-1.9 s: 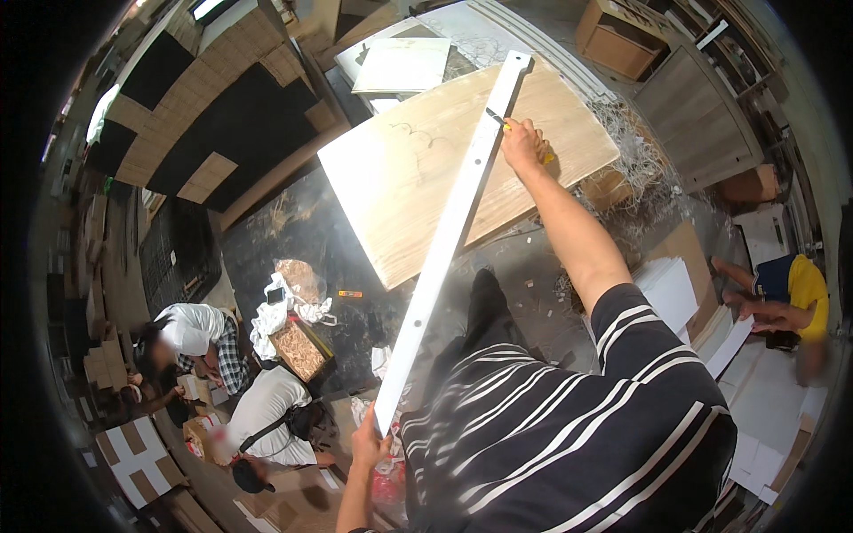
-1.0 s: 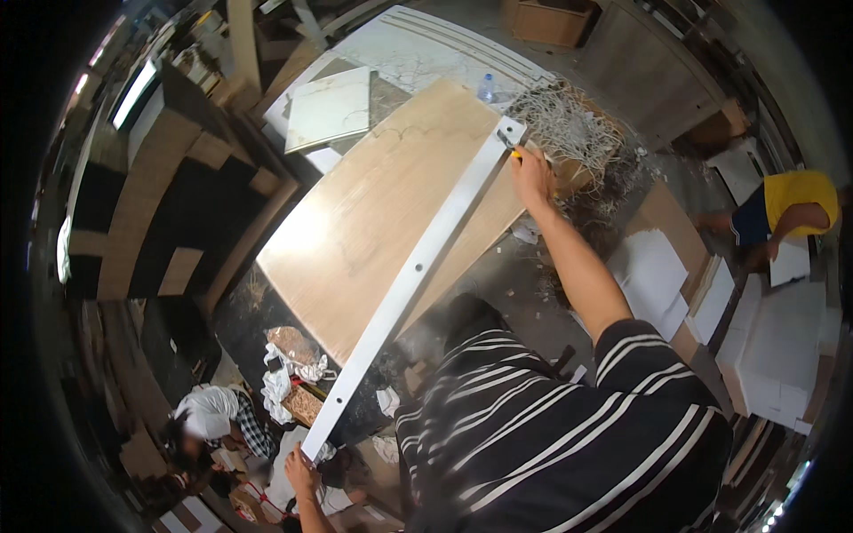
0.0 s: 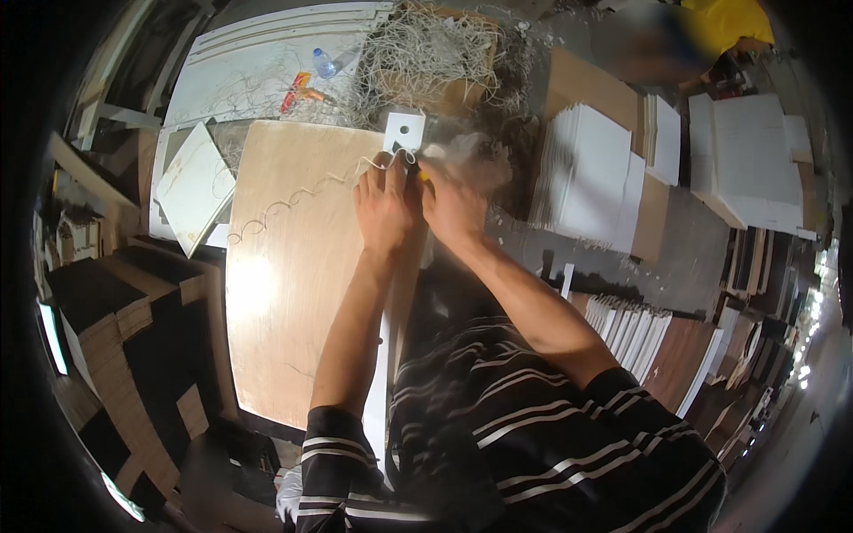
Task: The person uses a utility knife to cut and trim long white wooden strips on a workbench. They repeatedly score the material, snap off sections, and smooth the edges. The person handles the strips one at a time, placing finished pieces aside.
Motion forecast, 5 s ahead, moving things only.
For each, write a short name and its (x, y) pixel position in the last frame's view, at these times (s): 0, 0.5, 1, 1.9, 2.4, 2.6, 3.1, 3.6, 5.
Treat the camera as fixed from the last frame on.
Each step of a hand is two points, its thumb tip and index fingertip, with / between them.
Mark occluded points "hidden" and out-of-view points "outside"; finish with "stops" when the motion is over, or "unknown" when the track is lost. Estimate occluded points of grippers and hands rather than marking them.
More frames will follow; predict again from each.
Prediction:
long white wooden strip with holes: (382, 336) (379, 334) (377, 336) (394, 334) (405, 321) (400, 318) (450, 160) (454, 152) (383, 288)
yellow utility knife: (422, 175) (418, 172) (426, 162) (447, 155) (515, 129) (517, 144) (524, 184) (494, 160) (485, 127)
curly white edge trimming: (311, 191) (311, 191) (311, 191) (311, 191) (321, 146) (324, 139) hidden hidden hidden
left hand: (413, 182)/(396, 153) (405, 184)/(395, 153) (405, 182)/(401, 149) (418, 194)/(412, 156) (418, 200)/(418, 161) (419, 199)/(421, 161) (446, 204)/(455, 167) (445, 194)/(455, 161) (433, 173)/(420, 140)
right hand: (424, 185)/(424, 161) (419, 182)/(420, 159) (428, 172)/(427, 153) (447, 162)/(442, 143) (506, 127)/(505, 118) (531, 155)/(531, 157) (508, 162)/(507, 169) (477, 139)/(482, 145) (467, 118)/(463, 121)

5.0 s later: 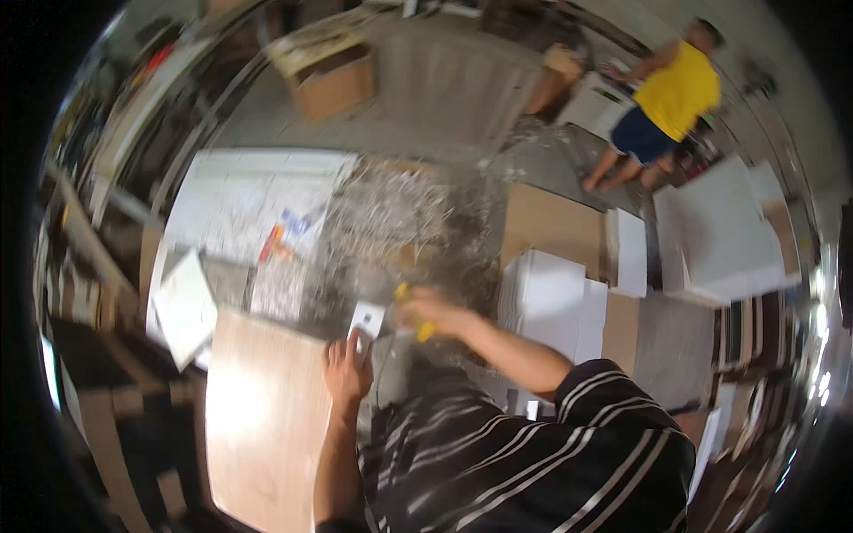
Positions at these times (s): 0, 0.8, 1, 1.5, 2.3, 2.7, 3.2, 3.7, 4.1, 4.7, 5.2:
long white wooden strip with holes: (324, 446) (329, 467) (327, 467) (326, 468) (323, 471) (322, 468) (324, 470) (341, 462) (310, 459) (283, 423) (288, 444)
yellow utility knife: (414, 312) (409, 304) (409, 303) (403, 305) (411, 309) (427, 336) (410, 321) (432, 294) (466, 288) (461, 325) (480, 370)
left hand: (367, 356)/(354, 329) (374, 353)/(358, 326) (373, 352)/(357, 326) (373, 353)/(357, 326) (376, 356)/(359, 329) (375, 356)/(358, 328) (369, 365)/(357, 330) (399, 358)/(391, 321) (430, 352)/(429, 333) (424, 379)/(414, 368) (419, 402)/(412, 396)
right hand: (396, 306)/(396, 306) (416, 308)/(415, 305) (415, 305)/(418, 305) (418, 305)/(428, 309) (420, 310)/(431, 315) (422, 327)/(430, 328) (389, 304)/(389, 310) (418, 298)/(415, 289) (453, 298)/(450, 281) (451, 338)/(449, 325) (465, 370)/(470, 365)

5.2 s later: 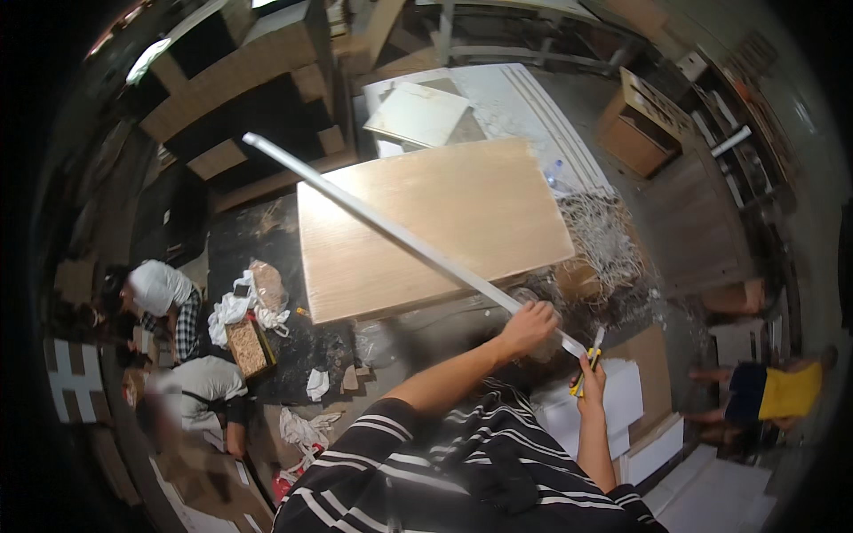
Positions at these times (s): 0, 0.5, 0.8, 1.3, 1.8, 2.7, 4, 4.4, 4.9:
long white wooden strip with holes: (416, 244) (443, 264) (457, 271) (475, 281) (469, 276) stops
yellow utility knife: (588, 365) (590, 348) (602, 303) (607, 287) (601, 295) hidden hidden (604, 300) hidden
left hand: (545, 333)/(548, 324) (509, 303)/(516, 274) (488, 284)/(491, 260) (504, 285)/(502, 269) (502, 286)/(512, 252) stops
right hand: (584, 353)/(583, 356) (591, 333)/(590, 336) (598, 290)/(599, 292) (621, 277)/(608, 276) (609, 275)/(606, 279) (609, 264)/(613, 249) (595, 272)/(596, 251) (593, 274)/(593, 256) (605, 262)/(611, 252)

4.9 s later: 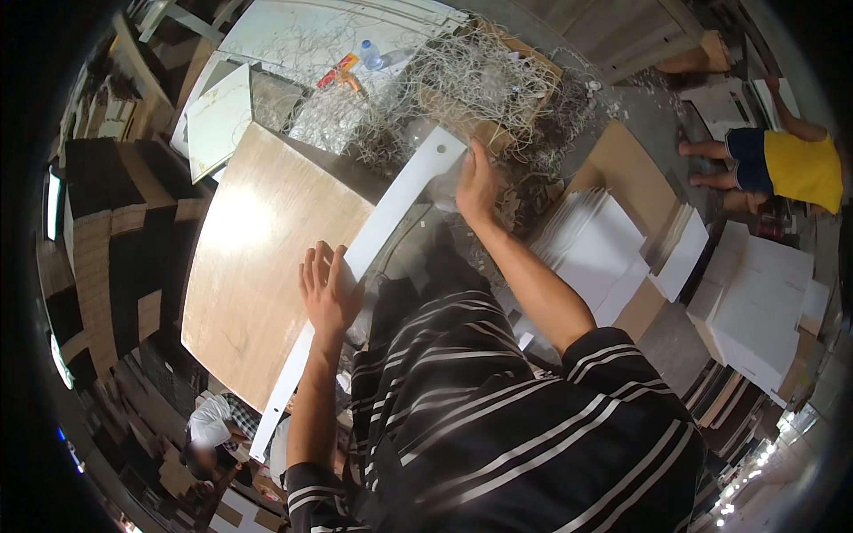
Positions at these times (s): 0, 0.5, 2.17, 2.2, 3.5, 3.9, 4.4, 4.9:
long white wooden strip with holes: (321, 310) (322, 308) (323, 309) (323, 309) (333, 291) (340, 287) (348, 276) (347, 270)
left hand: (358, 279)/(341, 246) (357, 280)/(339, 246) (361, 279)/(341, 244) (360, 279)/(341, 244) (361, 276)/(341, 241) (323, 337)/(302, 311) (305, 364)/(285, 342) (303, 363)/(284, 341)
right hand: (469, 155)/(470, 135) (465, 167)/(461, 141) (433, 200)/(430, 168) (430, 201)/(424, 170) (389, 261)/(370, 240) (370, 284)/(353, 263) (345, 318)/(328, 300) (328, 355)/(307, 339)

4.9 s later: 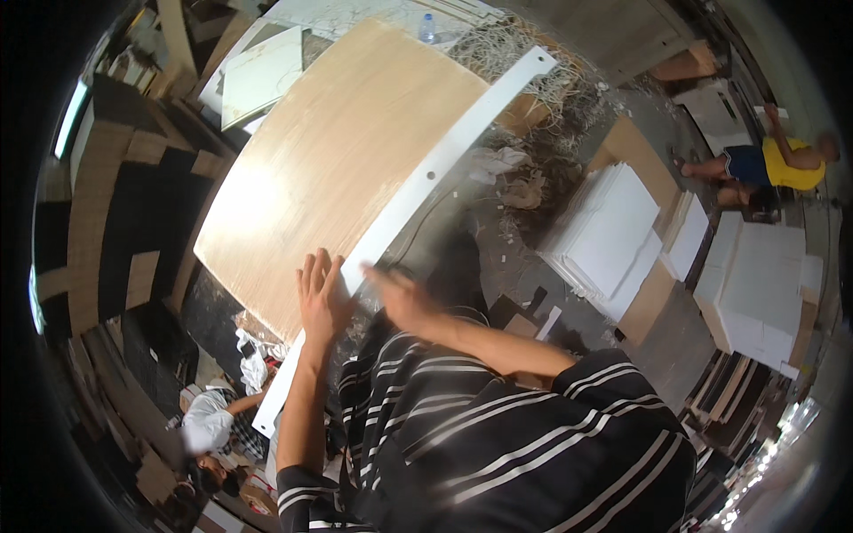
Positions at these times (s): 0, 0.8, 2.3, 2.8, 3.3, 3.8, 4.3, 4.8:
long white wooden strip with holes: (429, 175) (400, 206) (433, 174) (437, 168) (461, 106) (477, 69) (468, 90) (435, 135)
left hand: (351, 295)/(337, 256) (396, 231)/(385, 193) (350, 301)/(337, 263) (335, 323)/(319, 292) (381, 268)/(361, 242) (421, 250)/(397, 215) (388, 382)/(361, 373) (374, 407)/(358, 407)
right hand: (395, 271)/(375, 246) (525, 98)/(533, 74) (396, 258)/(378, 235) (366, 304)/(346, 286) (490, 228)/(491, 197) (492, 176)/(479, 150) (464, 168)/(446, 144) (423, 252)/(402, 235)

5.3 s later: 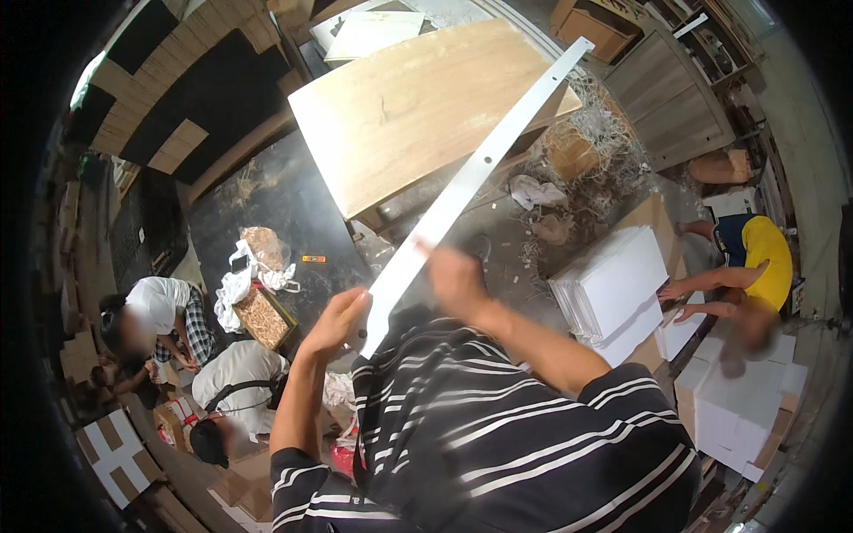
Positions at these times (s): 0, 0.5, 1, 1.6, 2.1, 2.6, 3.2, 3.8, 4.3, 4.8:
long white wooden strip with holes: (516, 123) (525, 110) (528, 98) (534, 101) (522, 126) stops
left hand: (365, 295)/(372, 309) (373, 285)/(380, 301) (358, 321)/(367, 324) (393, 277)/(403, 292) (415, 264)/(423, 283) (420, 259)/(421, 285) (429, 254)/(432, 281) (424, 264)/(433, 284) (437, 264)/(440, 290) (426, 260)/(428, 291)
right hand: (443, 259)/(424, 235) (430, 305)/(401, 286) (544, 106)/(536, 83) (477, 215)/(463, 183) (454, 293)/(422, 268) (454, 317)/(420, 294) (444, 346)/(419, 319) (463, 314)/(434, 286) (473, 325)/(453, 294) (464, 328)/(431, 309)

